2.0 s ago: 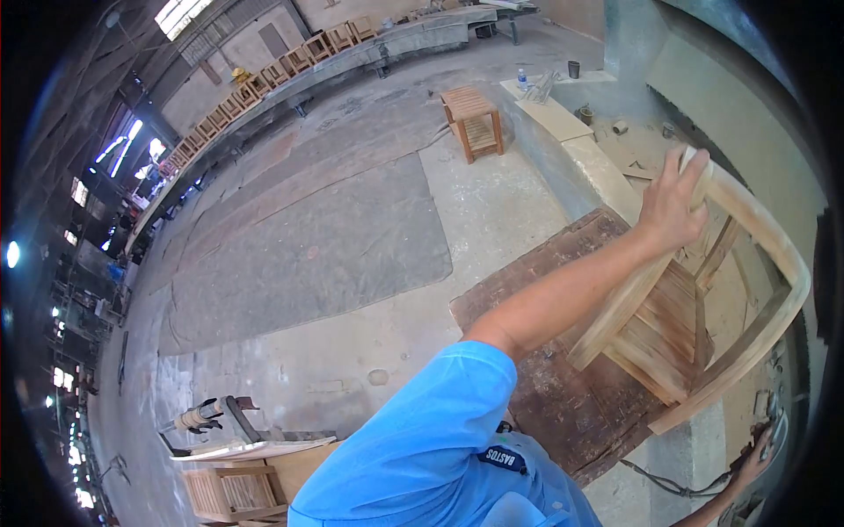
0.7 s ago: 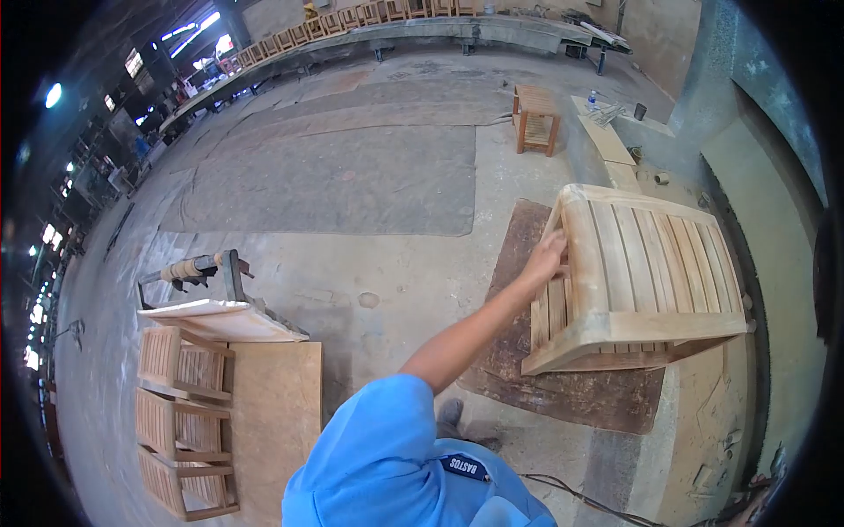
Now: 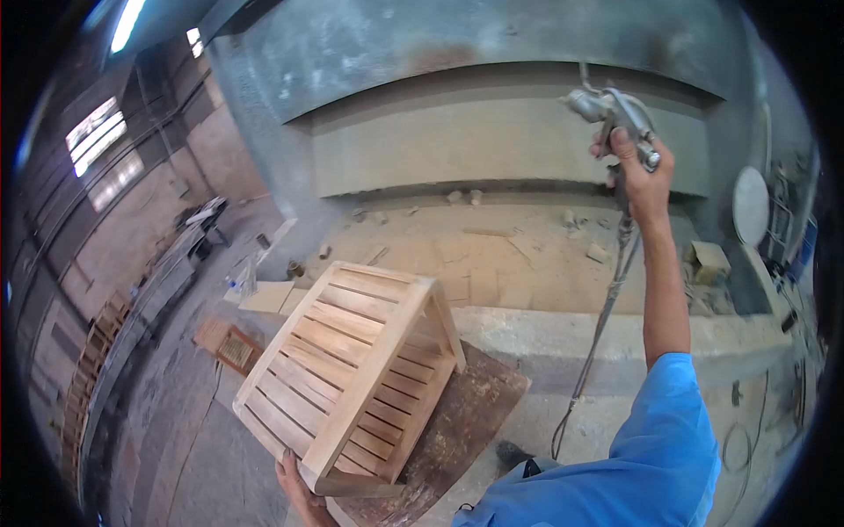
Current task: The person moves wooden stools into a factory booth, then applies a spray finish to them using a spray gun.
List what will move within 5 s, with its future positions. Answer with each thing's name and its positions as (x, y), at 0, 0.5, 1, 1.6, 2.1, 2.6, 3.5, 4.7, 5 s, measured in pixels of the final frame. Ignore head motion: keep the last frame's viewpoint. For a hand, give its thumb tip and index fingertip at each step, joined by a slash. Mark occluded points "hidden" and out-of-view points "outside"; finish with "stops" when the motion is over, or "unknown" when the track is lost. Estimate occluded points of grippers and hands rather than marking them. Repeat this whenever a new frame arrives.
slatted wooden stool: (350, 375) (344, 368) (343, 379) (347, 382) (409, 418) (498, 472) outside outside (141, 513)
left hand: (291, 449)/(289, 439) (279, 430)/(279, 442) (277, 434)/(279, 452) (277, 439)/(281, 458) (374, 514)/(357, 519) outside outside outside outside
right hand: (619, 132)/(613, 133) (548, 113)/(554, 100) (478, 211)/(468, 195) (388, 268)/(385, 280) (470, 286)/(461, 289) (544, 297)/(524, 304) (405, 418)/(399, 400) (159, 461)/(173, 454) (144, 452)/(156, 450)

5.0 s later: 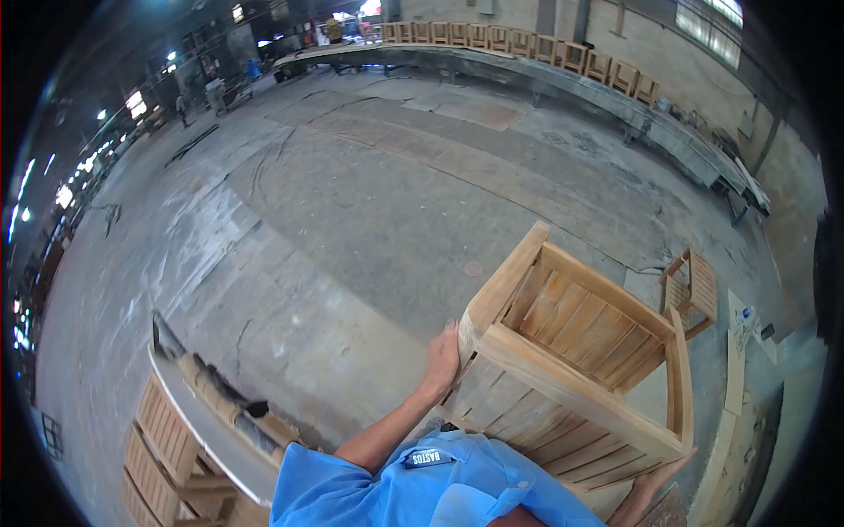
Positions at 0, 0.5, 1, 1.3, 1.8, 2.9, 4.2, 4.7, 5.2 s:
slatted wooden stool: (567, 369) (613, 187) (612, 132) (620, 121) (620, 104) (639, 88) (670, 88) stops
left hand: (453, 322)/(473, 333) (542, 181)/(552, 194) (571, 130)/(575, 141) (590, 120)/(593, 130) (597, 104)/(596, 112) (619, 94)/(618, 97) (679, 79)/(677, 78) (682, 79)/(679, 76) (674, 77)/(671, 72)
right hand: (697, 452)/(685, 437) (715, 293)/(703, 293) (693, 214)/(685, 221) (691, 187)/(686, 195) (679, 150)/(676, 158) (674, 127)/(671, 132) (679, 114)/(677, 113) (680, 107)/(677, 106) (681, 100)/(678, 100)

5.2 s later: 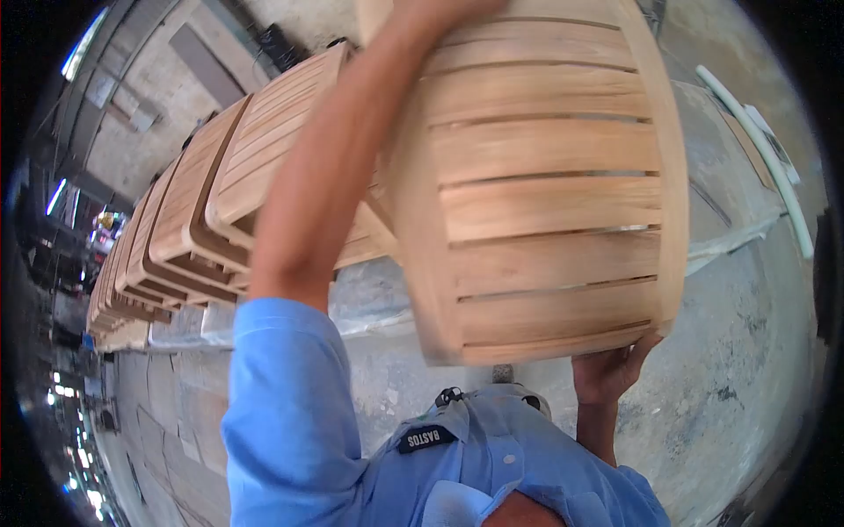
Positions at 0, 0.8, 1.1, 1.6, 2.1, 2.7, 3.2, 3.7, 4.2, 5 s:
slatted wooden stool: (534, 178) (496, 143) (478, 110) (433, 116) (426, 121) (464, 150) (421, 248) hidden hidden hidden
left hand: outside (461, 205)/(463, 183) (444, 121)/(455, 121) (389, 117)/(392, 113) (366, 128)/(379, 126) (387, 337)/(367, 329) outside outside outside outside
right hand: (659, 336)/(629, 292) (641, 268)/(665, 242) (625, 200)/(632, 182) (559, 152)/(563, 140) (542, 151)/(545, 147) (546, 181)/(556, 169) (432, 416)/(427, 402) (368, 453)/(373, 448) outside outside

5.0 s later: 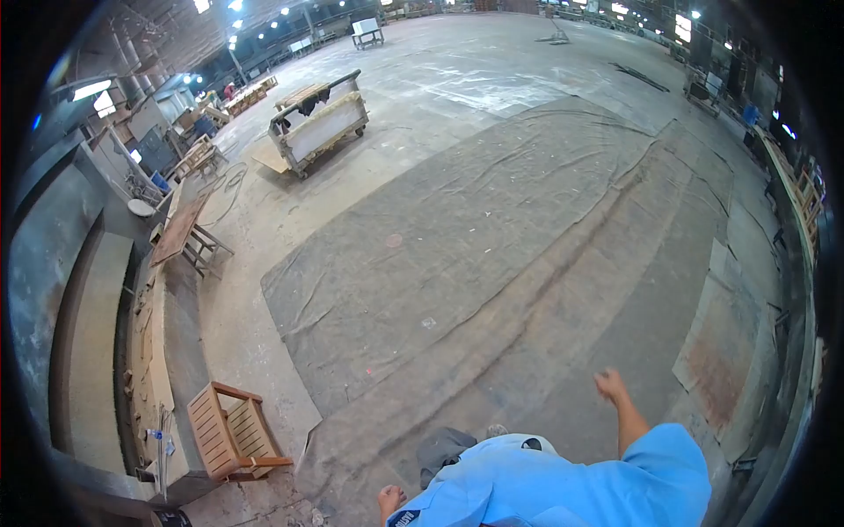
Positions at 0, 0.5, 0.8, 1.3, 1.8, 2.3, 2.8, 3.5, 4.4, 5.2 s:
slatted wooden stool: (303, 97) (303, 97) (303, 97) (303, 97) (303, 97) (303, 97) (303, 97) (307, 89) (300, 95) (278, 113)
left hand: (397, 486)/(394, 484) (324, 370)/(325, 373) (278, 285)/(279, 288) (278, 264)/(280, 267) (227, 203)/(228, 207) (237, 197)/(238, 199) (238, 153)/(238, 156) (298, 100)/(301, 106) (292, 106)/(294, 111) (263, 126)/(264, 131)
right hand: (595, 377)/(598, 377) (481, 286)/(488, 286) (459, 271)/(463, 278) (347, 142)/(352, 142) (322, 174)/(327, 177) (282, 120)/(286, 118) (280, 106)/(285, 101) (292, 106)/(300, 99) (293, 105)/(299, 97) (285, 95)/(292, 91)

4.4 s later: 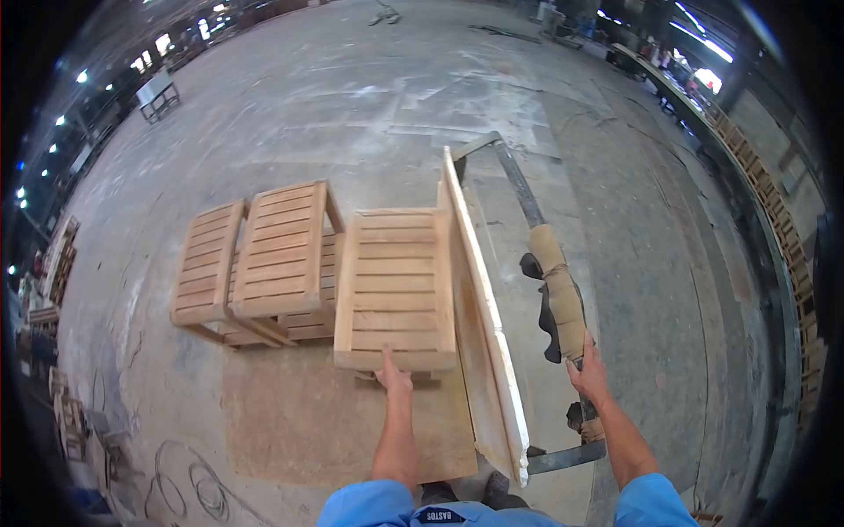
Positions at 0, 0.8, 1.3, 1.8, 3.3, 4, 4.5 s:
slatted wooden stool: (393, 290) (410, 417) (399, 425) (402, 507) hidden hidden hidden
left hand: (389, 347)/(379, 350) (394, 487)/(386, 484) (391, 486)/(387, 486) outside unknown
right hand: (571, 364)/(592, 329) (550, 362)/(559, 326) (421, 333)/(436, 322) (407, 374)/(420, 375) unknown

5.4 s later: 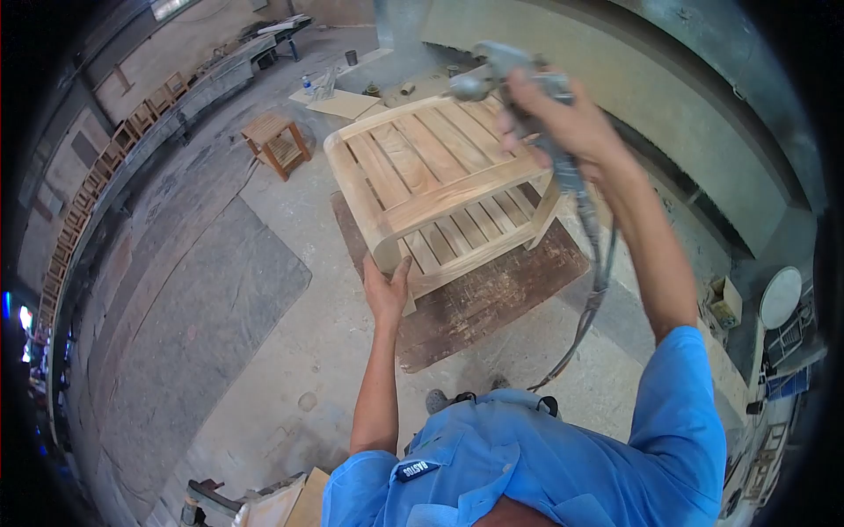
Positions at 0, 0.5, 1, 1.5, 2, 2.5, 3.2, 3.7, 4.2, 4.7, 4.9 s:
slatted wooden stool: (442, 191) (464, 185) (487, 239) (487, 239) (487, 239) (487, 239) (487, 239) (472, 240) (495, 245) (493, 252) (487, 250)
metal spray gun with hose: (512, 79) (570, 92) (649, 130) (631, 227) (522, 257) (470, 225) (528, 209) (481, 237) (513, 264) (524, 260) (524, 286)
left hand: (406, 261)/(380, 247) (407, 263)/(385, 251) (380, 274)/(349, 256) unknown
right hand: (510, 71)/(507, 91) (566, 82)/(560, 92) (649, 130)/(643, 136) (657, 248)/(619, 219) (520, 272)/(513, 247) (468, 235)/(468, 237) (522, 214)/(526, 211) (486, 244)/(481, 234) (517, 274)/(510, 255) (526, 276)/(521, 255) (525, 293)/(519, 269)

